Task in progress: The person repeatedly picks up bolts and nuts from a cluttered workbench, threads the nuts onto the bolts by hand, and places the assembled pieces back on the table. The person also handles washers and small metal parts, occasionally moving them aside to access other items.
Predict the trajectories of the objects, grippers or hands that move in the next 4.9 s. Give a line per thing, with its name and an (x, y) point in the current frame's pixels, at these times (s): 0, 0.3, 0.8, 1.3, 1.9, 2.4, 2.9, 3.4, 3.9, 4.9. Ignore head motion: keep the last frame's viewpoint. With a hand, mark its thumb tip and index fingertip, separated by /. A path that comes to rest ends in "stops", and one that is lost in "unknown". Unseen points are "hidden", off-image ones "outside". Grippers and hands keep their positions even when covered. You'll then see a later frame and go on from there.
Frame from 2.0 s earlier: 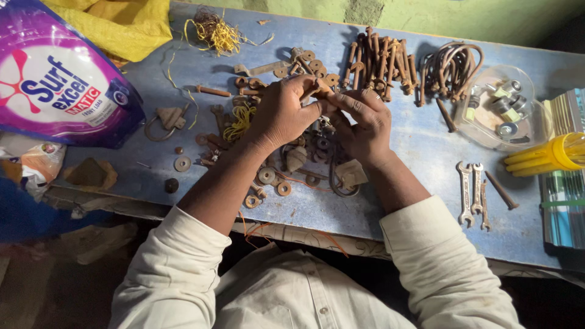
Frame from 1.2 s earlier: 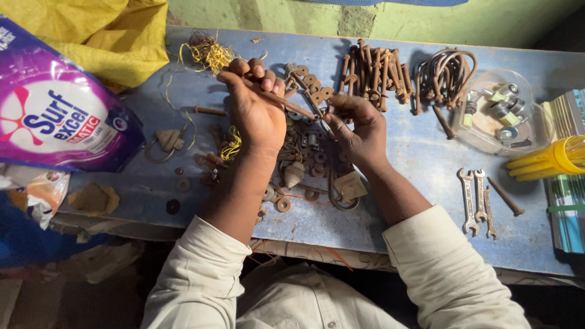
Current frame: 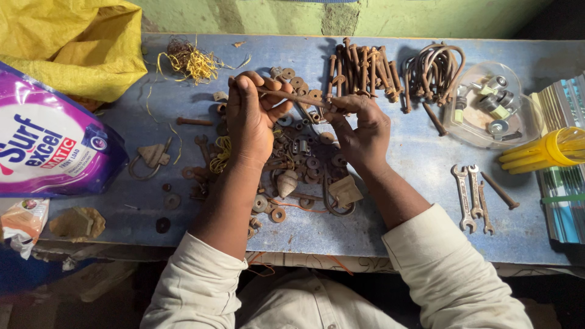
long rusty bolt with nut: (288, 96) (290, 95) (293, 101) (287, 96) (292, 100) (291, 102) (289, 100) (286, 101) (285, 106) (320, 102)
left hand: (242, 78)/(260, 83) (241, 80)/(260, 83) (248, 82)/(265, 85) (239, 79)/(257, 82) (243, 79)/(262, 85) (243, 81)/(261, 86) (242, 78)/(261, 87) (244, 78)/(261, 86) (250, 79)/(264, 88) (308, 108)/(300, 109)
right hand: (326, 113)/(333, 103) (329, 111)/(334, 100) (339, 110)/(336, 109) (330, 117)/(331, 99) (327, 119)/(335, 109) (328, 117)/(333, 107) (333, 114)/(332, 111) (324, 123)/(333, 119) (330, 115)/(326, 141) (348, 104)/(358, 80)

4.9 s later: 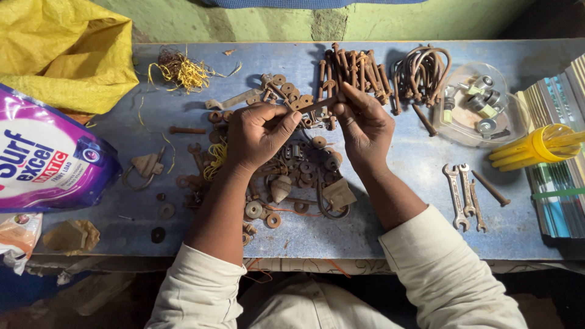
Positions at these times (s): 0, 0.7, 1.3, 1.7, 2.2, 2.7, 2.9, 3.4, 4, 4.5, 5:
long rusty bolt with nut: (311, 107) (300, 120) (298, 118) (299, 125) (345, 87) (361, 65) (353, 69) stops
long rusty bolt: hidden (259, 169) (259, 169) (259, 169) (259, 169) (259, 169) (259, 169) (259, 169) (259, 169) (260, 156) (263, 157)
left hand: (298, 114)/(290, 114) (288, 125)/(276, 121) (282, 123)/(272, 120) (284, 130)/(273, 124) (283, 94)/(268, 68) (281, 105)/(273, 93) (265, 92)/(258, 80) (125, 140)/(114, 128) (175, 195)/(166, 181) (180, 196)/(171, 180) (204, 193)/(180, 170)
right hand: (337, 109)/(346, 85) (327, 118)/(329, 116) (318, 120)/(318, 102) (324, 119)/(331, 130) (357, 102)/(364, 86) (357, 113)/(360, 97) (349, 105)/(353, 98) (325, 108)/(325, 97) (250, 181)/(244, 173) (241, 179)/(248, 164) (257, 160)/(242, 155)

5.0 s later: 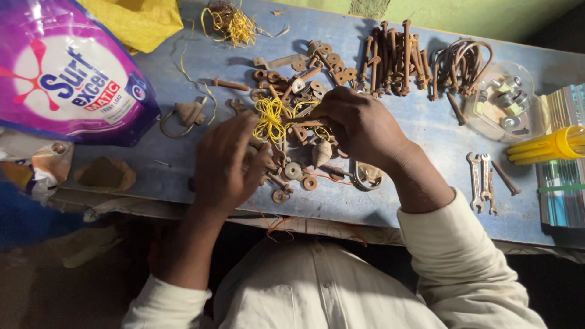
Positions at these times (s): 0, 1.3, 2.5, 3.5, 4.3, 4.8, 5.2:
long rusty bolt: (309, 123) (324, 113) (426, 53) (420, 58) stops
bent flat metal strip: (279, 62) (279, 62) (279, 62) (264, 59) (258, 61) stops
left hand: (268, 146)/(254, 118) (310, 113)/(301, 98) (313, 109)/(299, 79) (300, 94)/(284, 77) (294, 101)/(293, 89) (289, 105)/(293, 94) (287, 104)/(292, 93)
right hand: (324, 121)/(312, 114) (357, 110)/(346, 115) (419, 76)/(424, 68) (296, 93)/(309, 56) (387, 163)/(384, 148) (371, 140)/(372, 120) (385, 129)/(383, 131)

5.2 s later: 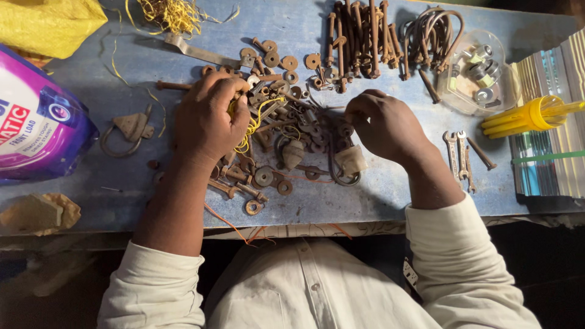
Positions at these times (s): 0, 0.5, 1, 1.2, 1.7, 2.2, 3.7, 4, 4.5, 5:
rusty flat washer: (313, 61) (313, 61) (303, 57) (287, 61) (287, 61) (280, 60) (380, 117) stops
rusty flat washer: (289, 63) (289, 63) (289, 63) (289, 63) (289, 63) hidden (273, 68) (392, 95) (387, 118) (387, 118)
rusty flat washer: hidden hidden hidden hidden hidden hidden hidden (289, 60) (289, 60) (272, 46)
left hand: (240, 98)/(243, 85) (238, 97)/(241, 86) (237, 95)/(240, 83) (238, 96)/(241, 82) (241, 98)/(243, 86) (234, 96)/(238, 86) (230, 98)/(231, 87) (240, 96)/(242, 84) (248, 76)/(249, 68) (273, 52)/(262, 46)
right hand: (352, 113)/(351, 115) (310, 142)/(300, 125) (307, 60)/(295, 52) (332, 65)/(327, 55) (353, 87)/(350, 77) (277, 57)/(277, 54) (263, 75)/(263, 69) (397, 97)/(397, 93) (393, 155)/(398, 145) (377, 167)/(376, 148)

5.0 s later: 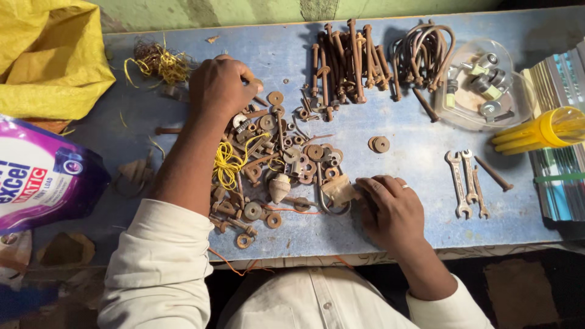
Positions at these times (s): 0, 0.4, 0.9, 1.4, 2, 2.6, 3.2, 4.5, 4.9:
rusty flat washer: (256, 85) (348, 125) (380, 137) stops
rusty flat washer: (260, 85) (260, 85) (260, 85) (311, 109) (376, 138) (377, 147) stops
rusty flat washer: (275, 98) (275, 98) (275, 98) (275, 98) (275, 98) (275, 98) (300, 98) (370, 141) (370, 141)
left hand: (258, 90)/(248, 85) (350, 124)/(348, 118) (365, 123)/(358, 116) (282, 101)/(269, 94) (386, 138)/(382, 130) (274, 108)/(274, 100) (303, 100)/(300, 93) (284, 125)/(283, 118) (304, 157)/(308, 148)
right hand: (363, 199)/(360, 181) (356, 200)/(363, 184) (354, 202)/(362, 187) (356, 201)/(362, 189) (356, 202)/(364, 188) (355, 202)/(359, 189) (353, 202)/(359, 190) (352, 204)/(356, 192) (351, 204)/(354, 193)

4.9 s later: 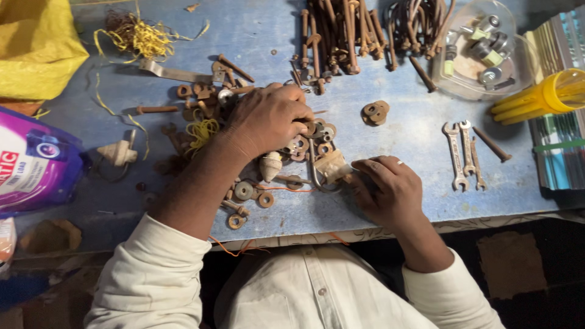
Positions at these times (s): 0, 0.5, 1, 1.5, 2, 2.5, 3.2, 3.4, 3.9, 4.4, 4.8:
rusty flat washer: (307, 127) (380, 108) (374, 110) (374, 110) (374, 110) (374, 110) (374, 110) hidden hidden hidden hidden
rusty ring washer: hidden hidden (365, 107) (349, 99) stops
rusty flat washer: hidden hidden hidden hidden (316, 125) (318, 129) (321, 112) (368, 114) (377, 114) stops
left hand: (302, 129)/(306, 120) (377, 105)/(377, 98) (368, 123)/(369, 104) (332, 119)/(330, 107) (291, 134)/(302, 130) (323, 140)/(312, 128) (324, 112)/(322, 109) (370, 112)/(370, 104) (318, 119)/(321, 108) (307, 115)/(306, 111) (317, 125)/(316, 120)

